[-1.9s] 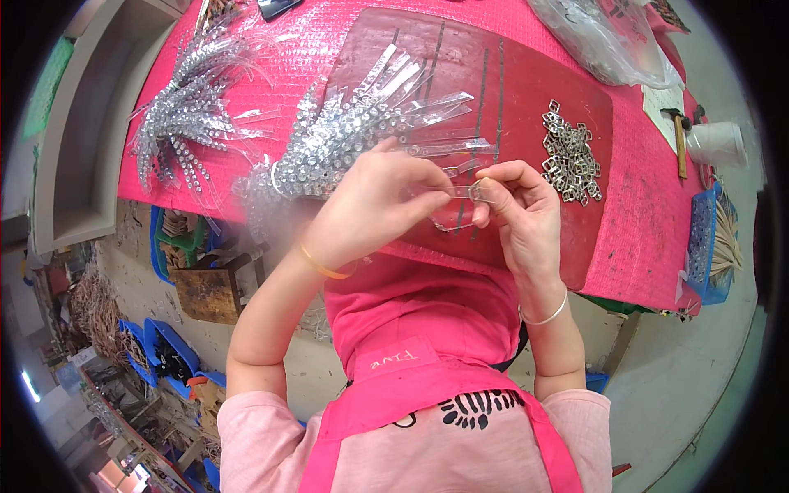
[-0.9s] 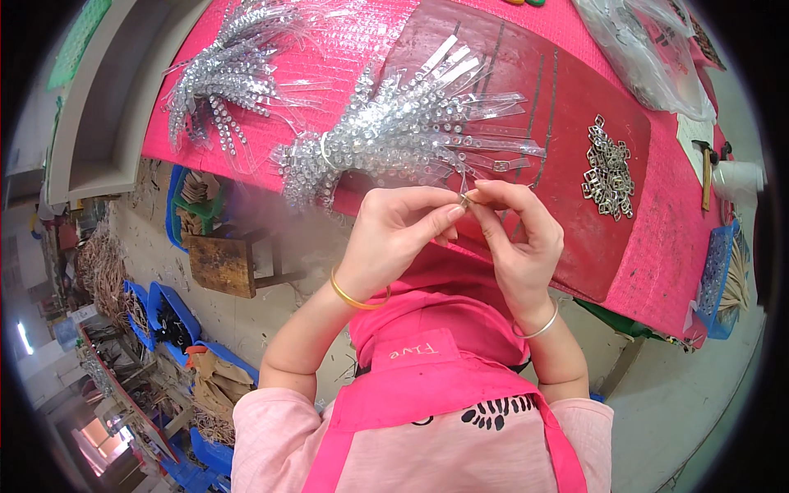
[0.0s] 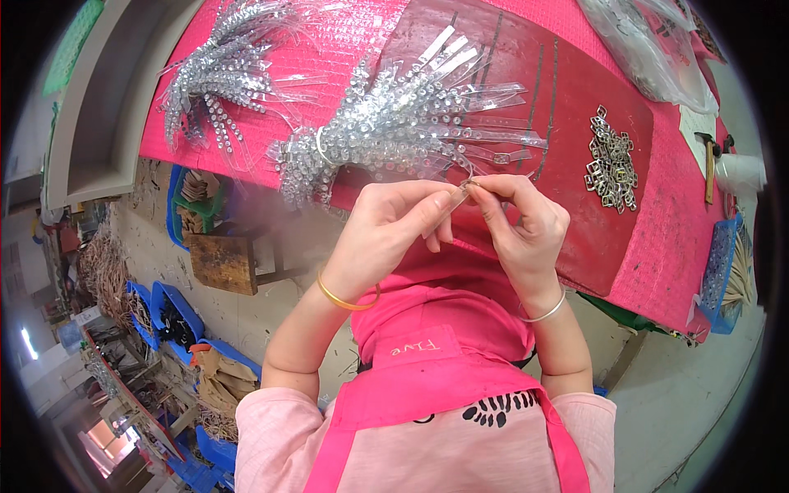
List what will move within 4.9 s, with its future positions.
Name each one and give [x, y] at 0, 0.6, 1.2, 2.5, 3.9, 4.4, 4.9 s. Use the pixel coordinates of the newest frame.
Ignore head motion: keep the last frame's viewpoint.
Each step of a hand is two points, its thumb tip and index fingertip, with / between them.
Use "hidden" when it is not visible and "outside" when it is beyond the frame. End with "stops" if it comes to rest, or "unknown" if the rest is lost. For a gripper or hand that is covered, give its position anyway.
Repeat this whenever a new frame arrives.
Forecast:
small silver metal buckle: [467, 186] [474, 195] [485, 180] [496, 203] hidden hidden hidden
small silver metal buckle: hidden hidden hidden hidden [587, 191] [559, 207] [557, 171]
clear rhinestone strap: [464, 176] [469, 208] [476, 180] [474, 196] hidden hidden hidden
clear rhinestone strap: hidden hidden hidden hidden [523, 187] [533, 170] [539, 176]
left hand: [450, 203]/[464, 199] [447, 197]/[453, 184] [469, 185]/[472, 173] [425, 227]/[427, 223] [503, 187]/[503, 179] [517, 174]/[520, 161] [536, 176]/[540, 177]
right hand: [476, 190]/[482, 182] [479, 203]/[486, 197] [512, 185]/[502, 171] [520, 188]/[526, 160] [585, 201]/[595, 196] [569, 210]/[578, 205] [568, 171]/[562, 159]

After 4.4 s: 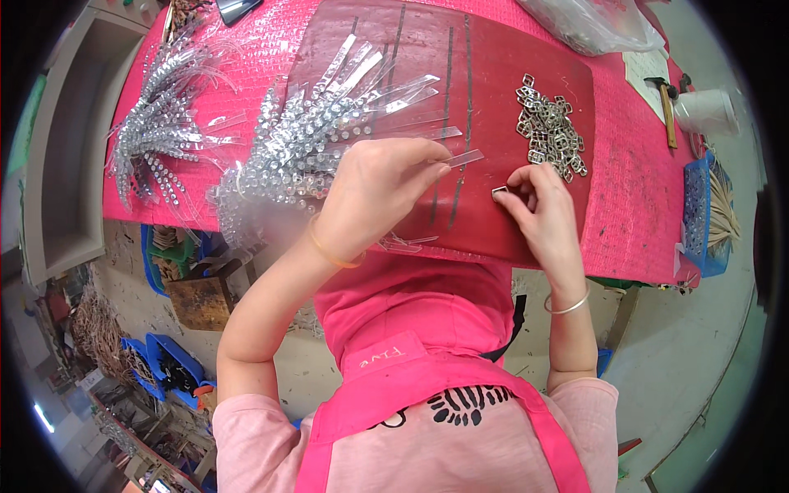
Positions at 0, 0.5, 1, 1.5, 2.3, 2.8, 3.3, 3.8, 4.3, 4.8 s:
small silver metal buckle: [499, 191] [480, 156] [467, 173] [463, 182] [462, 193] [470, 194] [455, 202] [401, 214] [381, 224] [372, 230]
clear rhinestone strap: [454, 161] [456, 168] [459, 173] [454, 181] [452, 195] [460, 196] [428, 196] [397, 218] [376, 229] [367, 216]
left hand: [437, 170]/[438, 155] [450, 170]/[458, 169] [452, 170]/[453, 175] [447, 178]/[452, 180] [447, 198]/[450, 197] [450, 201]/[453, 197] [414, 218]/[406, 207] [390, 261]/[394, 263] [367, 260]/[382, 238] [363, 246]/[377, 244]
right hand: [512, 192]/[519, 184] [492, 154]/[484, 142] [477, 165]/[471, 155] [477, 170]/[469, 161] [470, 182]/[465, 175] [476, 186]/[471, 180] [452, 202]/[457, 195] [411, 218]/[415, 209] [393, 222]/[389, 212] [387, 231]/[380, 223]

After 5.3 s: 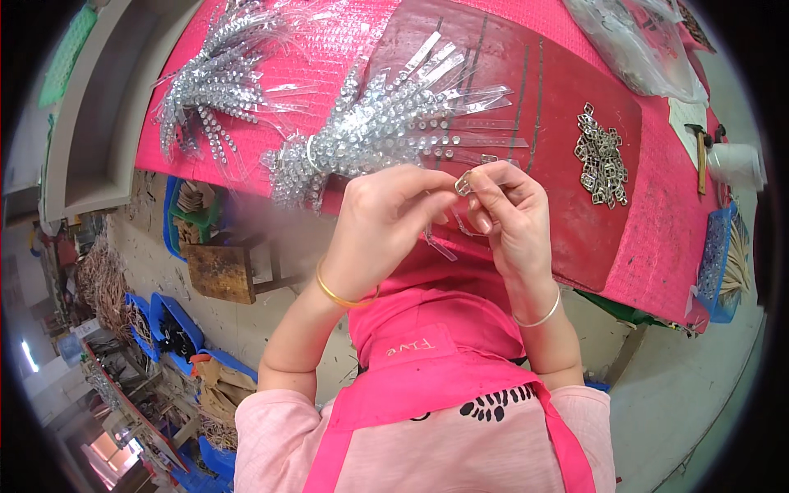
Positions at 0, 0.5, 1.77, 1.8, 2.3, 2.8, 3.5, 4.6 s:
small silver metal buckle: hidden hidden hidden hidden [580, 144] [532, 144] [510, 165] [445, 177]
clear rhinestone strap: [456, 197] [455, 181] [469, 143] [472, 142] hidden hidden hidden hidden
clear rhinestone strap: hidden hidden hidden hidden [489, 186] [512, 147] [499, 170] [441, 187]
left hand: [444, 199]/[450, 185] [446, 185]/[445, 175] [422, 259]/[426, 249] [419, 262]/[423, 251] [472, 187]/[476, 179] [495, 148]/[500, 148] [495, 172]/[494, 169] [433, 193]/[448, 187]
right hand: [479, 175]/[470, 177] [497, 175]/[481, 176] [523, 142]/[529, 135] [521, 146]/[528, 136] [582, 154]/[586, 144] [547, 137]/[537, 132] [523, 156]/[514, 161] [460, 185]/[456, 174]

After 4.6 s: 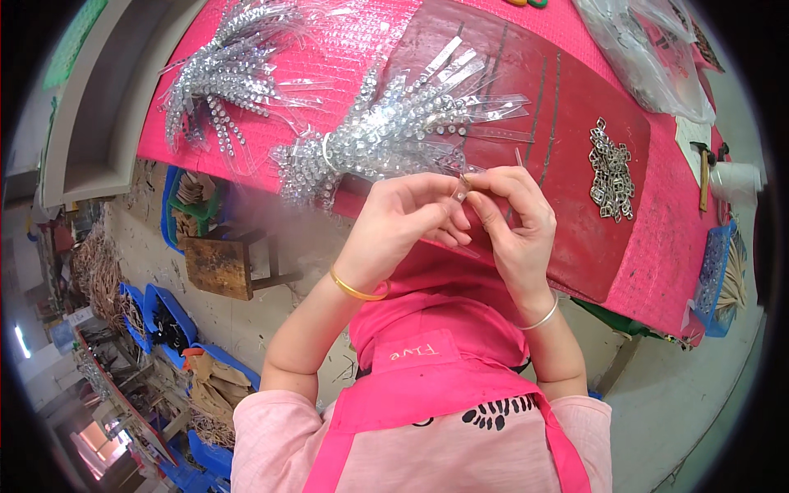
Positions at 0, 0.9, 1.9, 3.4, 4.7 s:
small silver metal buckle: [464, 184] [463, 189] [463, 201] [471, 176] hidden
left hand: [452, 199]/[465, 194] [455, 197]/[464, 192] [456, 211]/[459, 212] [464, 185]/[466, 175] [487, 198]/[499, 185]
right hand: [478, 192]/[475, 182] [472, 197]/[471, 184] [476, 208]/[475, 196] [484, 171]/[465, 160] [600, 194]/[604, 184]

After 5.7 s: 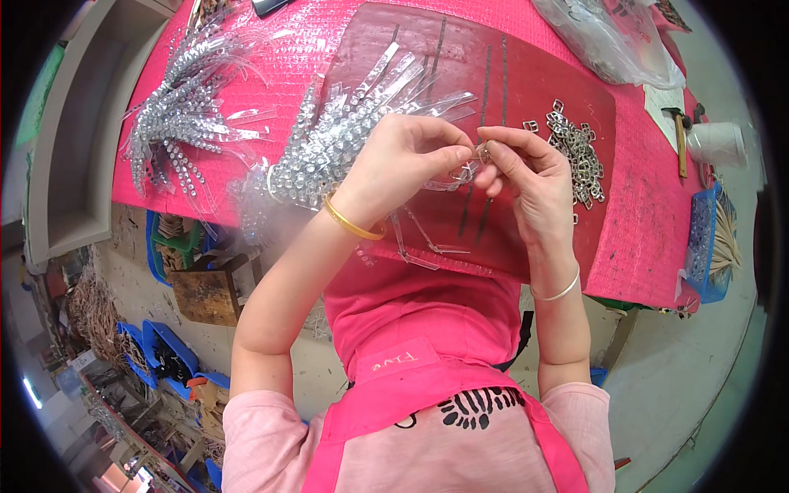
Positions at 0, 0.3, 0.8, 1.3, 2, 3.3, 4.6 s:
small silver metal buckle: [482, 153] [479, 162] [454, 173] [417, 185] [409, 198] [420, 167] [432, 192]
clear rhinestone strap: [472, 155] [471, 164] [445, 176] [415, 209] [405, 204] [416, 175] [415, 177]
left hand: [467, 151]/[467, 150] [471, 163]/[473, 163] [440, 180]/[439, 171] [410, 220]/[418, 225] [399, 214]/[411, 209] [408, 180]/[405, 174] [407, 198]/[412, 188]
right hand: [493, 147]/[481, 133] [483, 151]/[474, 141] [466, 158]/[459, 151] [434, 190]/[429, 177] [421, 195]/[418, 188] [433, 160]/[423, 161] [439, 161]/[440, 168]

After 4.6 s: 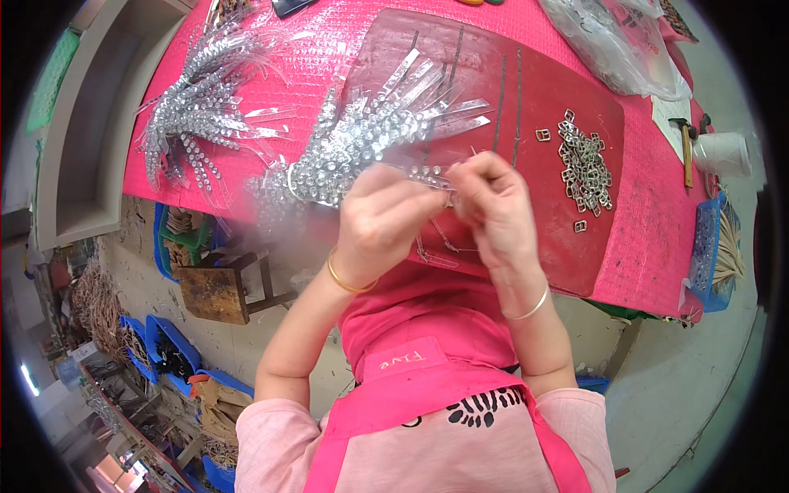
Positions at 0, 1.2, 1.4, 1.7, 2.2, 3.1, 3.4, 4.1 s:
small silver metal buckle: [542, 134] [530, 137] [508, 132] [503, 145] [501, 163] [493, 179] [486, 179] [429, 190]
clear rhinestone strap: hidden [487, 130] [493, 138] [497, 153] [493, 166] [484, 180] [480, 183] [426, 201]
left hand: [426, 200]/[432, 191] [475, 141]/[480, 142] [481, 144]/[485, 148] [489, 154]/[490, 163] [489, 163]/[491, 164] [480, 181]/[482, 181] [480, 185]/[479, 190] [427, 217]/[437, 208]
right hand: [459, 165]/[459, 172] [538, 136]/[531, 119] [519, 127]/[504, 113] [513, 135]/[496, 125] [514, 151]/[498, 141] [504, 167]/[493, 155] [500, 173]/[490, 159] [443, 197]/[446, 182]

